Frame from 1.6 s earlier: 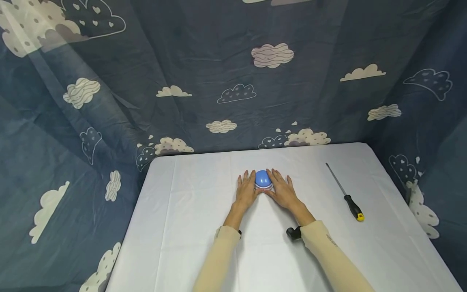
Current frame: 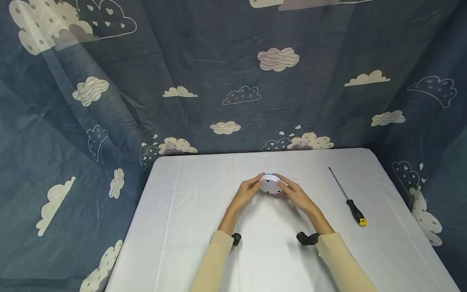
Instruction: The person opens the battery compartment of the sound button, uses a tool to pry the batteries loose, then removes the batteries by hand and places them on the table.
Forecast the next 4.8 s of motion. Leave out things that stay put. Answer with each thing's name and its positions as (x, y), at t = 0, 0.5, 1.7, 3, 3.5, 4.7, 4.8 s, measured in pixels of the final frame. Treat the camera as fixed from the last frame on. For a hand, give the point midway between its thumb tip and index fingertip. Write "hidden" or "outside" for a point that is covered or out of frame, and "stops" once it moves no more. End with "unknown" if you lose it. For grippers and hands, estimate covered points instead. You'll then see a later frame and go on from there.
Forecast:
white battery cover: (271, 187) (276, 185) (275, 189) (275, 199) stops
left hand: (269, 176) (270, 179) (270, 180) (272, 187) (272, 188) (276, 190) (277, 190)
right hand: (282, 177) (287, 179) (279, 189) stops

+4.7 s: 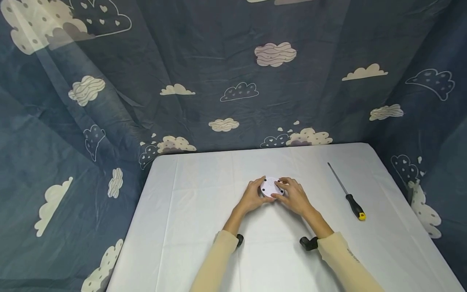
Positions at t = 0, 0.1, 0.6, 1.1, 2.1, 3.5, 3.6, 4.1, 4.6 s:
white battery cover: (273, 192) (273, 192) (272, 191) (271, 190) (275, 191) (289, 180) (294, 177) (318, 168) (324, 166)
right hand: (280, 188) (281, 188) (280, 188) (280, 189) (282, 191) (295, 182) (299, 179) (322, 168) (330, 167)

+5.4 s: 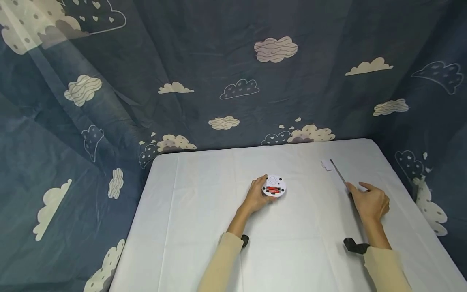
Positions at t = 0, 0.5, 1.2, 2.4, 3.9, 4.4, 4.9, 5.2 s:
black and yellow screwdriver: (350, 191) (351, 192) (356, 187) (322, 188) (324, 190) (322, 188) (316, 182) (315, 182)
right hand: (360, 182) (362, 201) (368, 194) (337, 188) (340, 192) (338, 187) (330, 181) (330, 182)

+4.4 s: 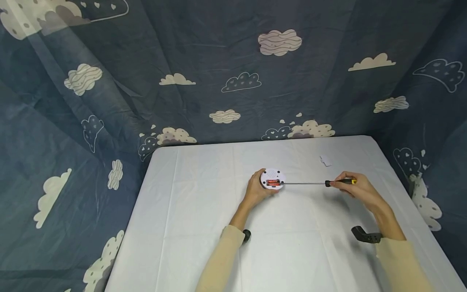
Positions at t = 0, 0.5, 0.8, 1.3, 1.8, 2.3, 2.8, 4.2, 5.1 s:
black and yellow screwdriver: (322, 183) (316, 177) (315, 177) (314, 177) (313, 177) (313, 177) (321, 177) (325, 181) (358, 176)
right hand: (338, 183) (330, 177) (330, 177) (327, 176) (326, 177) (326, 177) (335, 175) (343, 180) (370, 182)

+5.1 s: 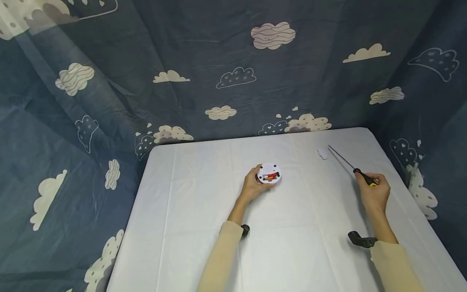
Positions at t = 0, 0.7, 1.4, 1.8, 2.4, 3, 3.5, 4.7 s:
black and yellow screwdriver: (354, 169) (351, 172) (346, 177) stops
red and black battery: (271, 175) (273, 176) (271, 175) (271, 176) (270, 176) (272, 174) (289, 165) (357, 152)
right hand: (366, 174) (363, 180) (353, 179) (297, 169) (281, 173) (282, 172) (299, 165) (365, 152)

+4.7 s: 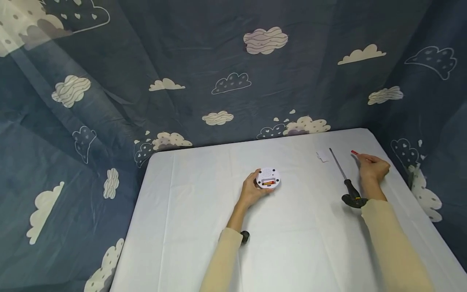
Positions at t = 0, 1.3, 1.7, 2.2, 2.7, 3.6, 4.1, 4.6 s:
red and black battery: (269, 183) (268, 182) (268, 183) (268, 183) (269, 182) (319, 158) (357, 154) (356, 156)
right hand: (365, 153) (357, 157) (324, 154) (278, 179) (278, 181) (331, 158) (364, 153) (363, 156)

